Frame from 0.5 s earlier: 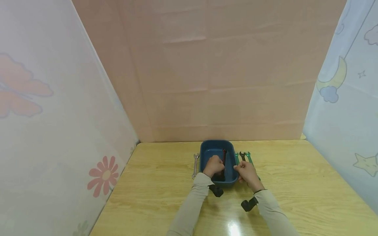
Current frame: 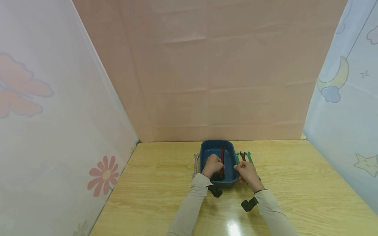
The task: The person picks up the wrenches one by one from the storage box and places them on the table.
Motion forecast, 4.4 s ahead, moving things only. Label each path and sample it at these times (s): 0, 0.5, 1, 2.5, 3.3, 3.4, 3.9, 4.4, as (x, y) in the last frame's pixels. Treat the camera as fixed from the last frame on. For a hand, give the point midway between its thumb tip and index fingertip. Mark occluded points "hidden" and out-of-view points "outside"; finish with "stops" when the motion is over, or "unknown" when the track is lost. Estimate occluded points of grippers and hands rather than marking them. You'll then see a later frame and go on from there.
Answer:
red wrench: (223, 163) (221, 161) (220, 161) (215, 161) (210, 160) (210, 160) (207, 160) (205, 159)
left hand: (227, 170) (227, 168) (225, 166) (219, 164) (214, 163) (214, 163) (212, 162) (210, 162)

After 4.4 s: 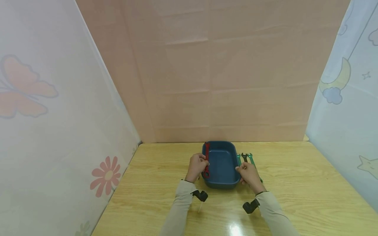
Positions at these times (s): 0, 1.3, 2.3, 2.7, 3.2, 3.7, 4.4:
red wrench: (207, 160) (199, 160) (193, 162) (192, 164) (191, 165) (190, 167) (190, 169)
left hand: (211, 163) (203, 162) (197, 166) (196, 167) (194, 169) (194, 171) (193, 173)

